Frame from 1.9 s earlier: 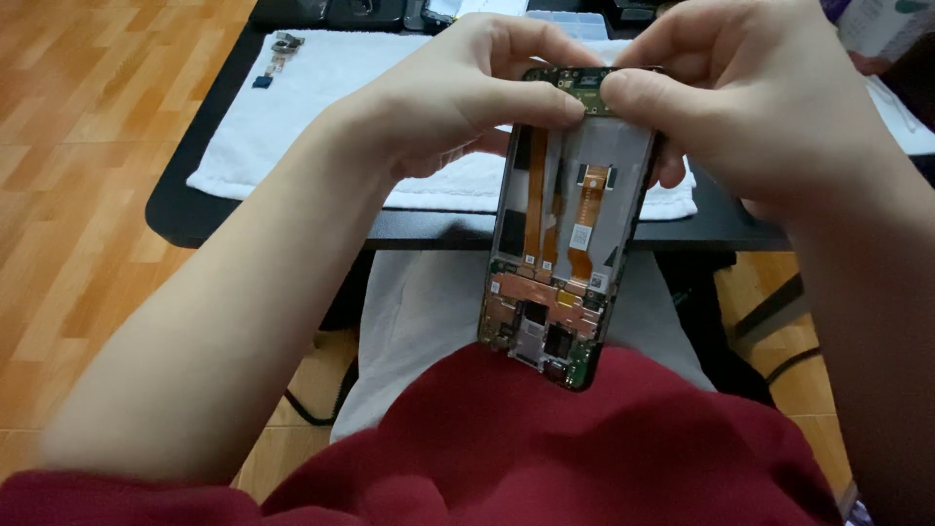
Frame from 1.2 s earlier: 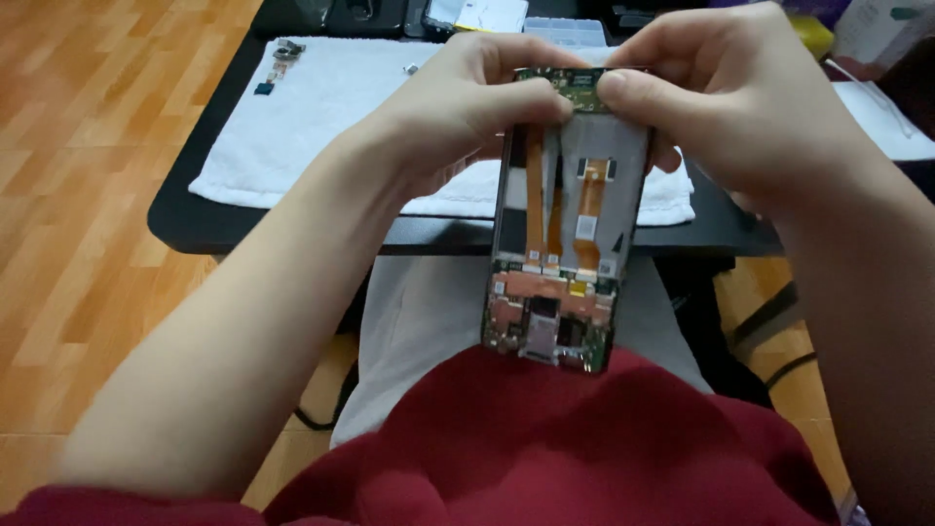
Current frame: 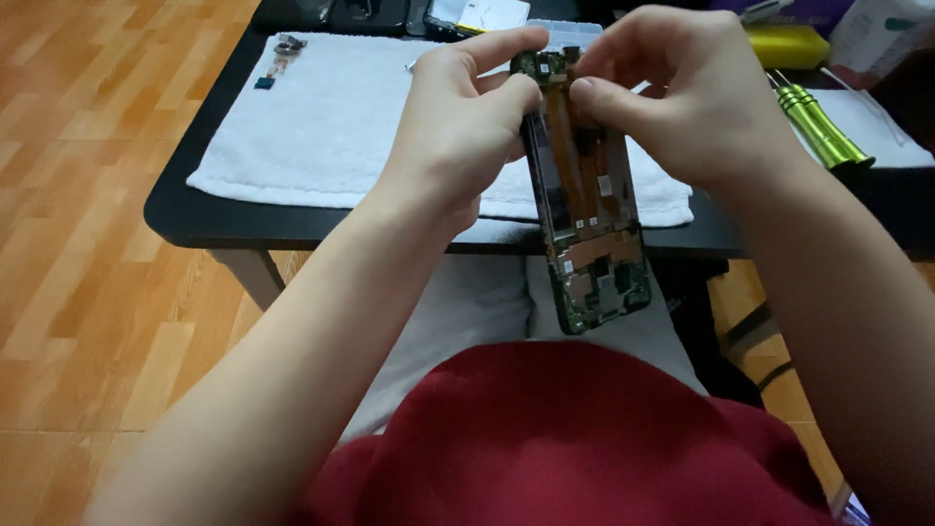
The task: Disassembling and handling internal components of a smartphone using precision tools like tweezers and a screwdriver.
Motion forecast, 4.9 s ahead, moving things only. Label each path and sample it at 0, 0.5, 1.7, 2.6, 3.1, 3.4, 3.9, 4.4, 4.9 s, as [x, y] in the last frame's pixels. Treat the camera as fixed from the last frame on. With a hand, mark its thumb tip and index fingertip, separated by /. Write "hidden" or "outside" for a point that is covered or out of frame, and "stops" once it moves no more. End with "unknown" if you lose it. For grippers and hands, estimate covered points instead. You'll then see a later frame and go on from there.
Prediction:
opened smartphone with orange flex cables: [583, 190] [569, 177] [568, 173] [571, 174] [570, 173] [567, 171] [571, 163] [557, 191] [547, 215]
left hand: [528, 96]/[555, 35] [516, 82]/[532, 23] [519, 74]/[537, 8] [519, 76]/[539, 13] [523, 75]/[542, 7] [523, 68]/[552, 1] [565, 45]/outside [593, 49]/[612, 73] [604, 49]/[629, 72]
right hand: [569, 90]/[578, 75] [607, 46]/[606, 97] [572, 73]/[576, 81] [579, 71]/[585, 72] [583, 78]/[585, 72] [583, 73]/[610, 51] [609, 66]/[602, 54] [622, 80]/[573, 9] [616, 74]/[576, 10]

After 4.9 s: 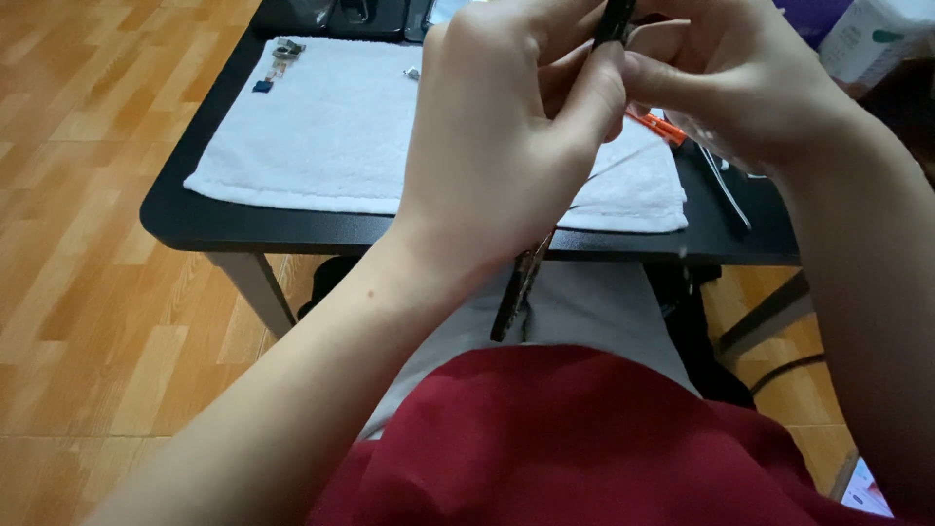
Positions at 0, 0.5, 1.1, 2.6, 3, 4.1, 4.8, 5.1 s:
opened smartphone with orange flex cables: [546, 219] [537, 232] [549, 167] [533, 187] stops
left hand: [605, 57]/[630, 79] [604, 60]/[636, 74] [527, 52]/outside [490, 115]/[507, 89] [516, 91]/[519, 86] [526, 106]/[521, 110] [524, 109]/[520, 112] [522, 110]/[515, 115]
right hand: [614, 81]/[575, 18] [621, 87]/[574, 31] [576, 82]/[579, 26] [528, 78]/[529, 81] [537, 88]/[540, 92] [542, 119]/[551, 132] [564, 112]/[540, 93] [539, 66]/[559, 87]

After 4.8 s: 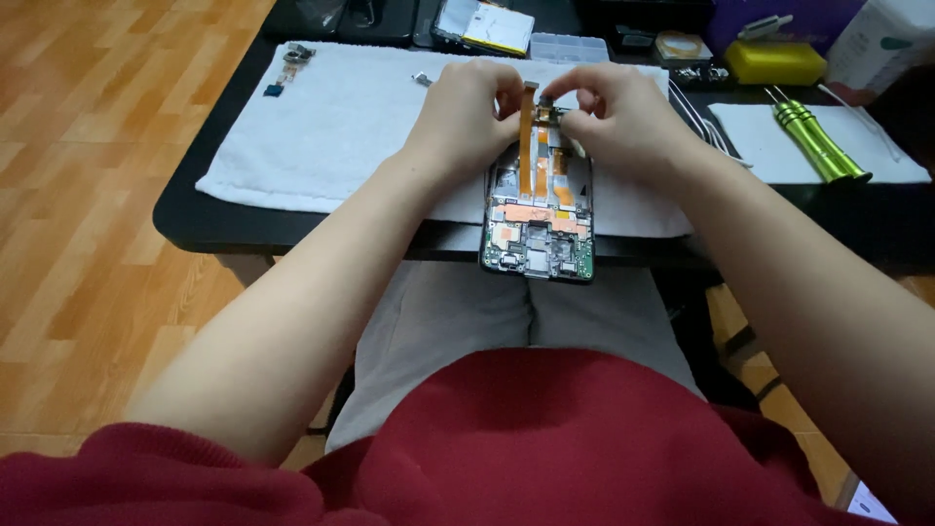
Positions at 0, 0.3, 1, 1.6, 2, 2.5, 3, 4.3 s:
right hand: [568, 115]/[544, 96] [544, 70]/[563, 91] [571, 129]/[553, 110] [571, 125]/[550, 115] [569, 125]/[545, 126] [561, 126]/[547, 126] [571, 126]/[548, 109] [571, 123]/[552, 120]

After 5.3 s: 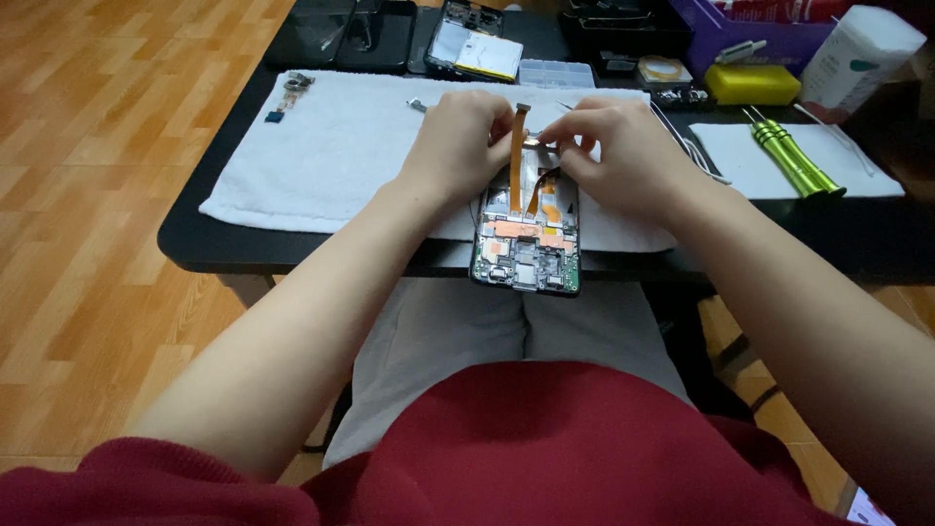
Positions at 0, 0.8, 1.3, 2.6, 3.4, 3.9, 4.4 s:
left hand: [512, 134]/[504, 145] [522, 135]/[512, 146] [527, 133]/[509, 147] [520, 141]/[515, 138] [516, 141]/[518, 141] [521, 140]/[521, 138] [523, 145]/[527, 133]

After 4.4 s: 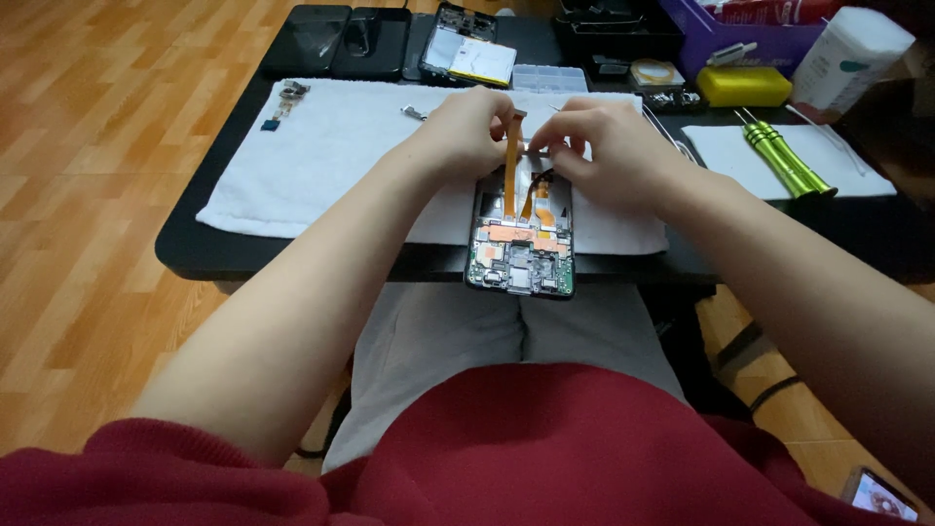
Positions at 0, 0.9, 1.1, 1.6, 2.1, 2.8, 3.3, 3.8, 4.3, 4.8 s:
left hand: [518, 149]/[521, 137] [497, 151]/[515, 151] [491, 150]/[516, 151] [501, 154]/[515, 148] [493, 153]/[512, 146] [496, 154]/[515, 146] [499, 156]/[515, 145] [514, 150]/[506, 154] [511, 137]/[513, 153] [519, 155]/[512, 158]

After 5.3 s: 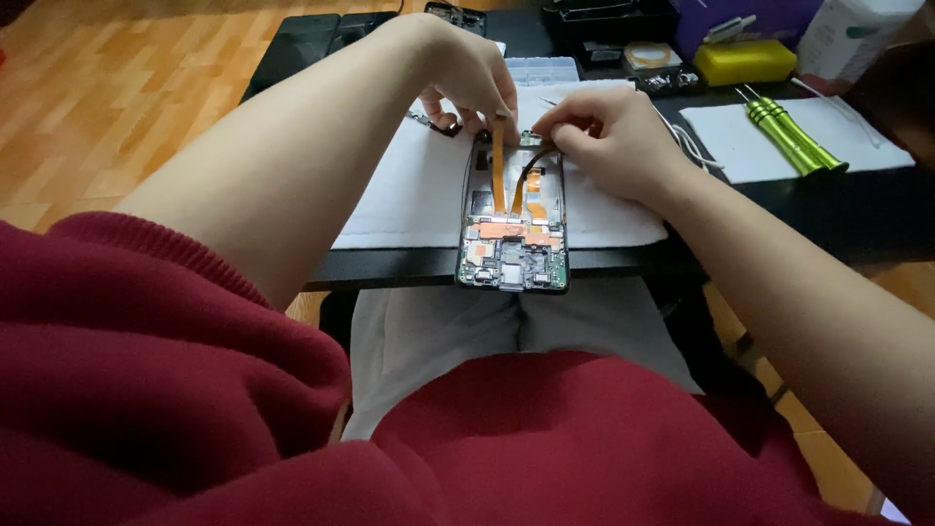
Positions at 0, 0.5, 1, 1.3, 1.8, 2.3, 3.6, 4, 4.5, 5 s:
right hand: [558, 128]/[533, 134] [561, 130]/[532, 133] [561, 130]/[532, 134] [562, 130]/[533, 135] [562, 129]/[533, 132] [559, 128]/[532, 133] [534, 140]/[526, 135] [538, 138]/[526, 135] [540, 142]/[522, 134] [539, 147]/[518, 146]

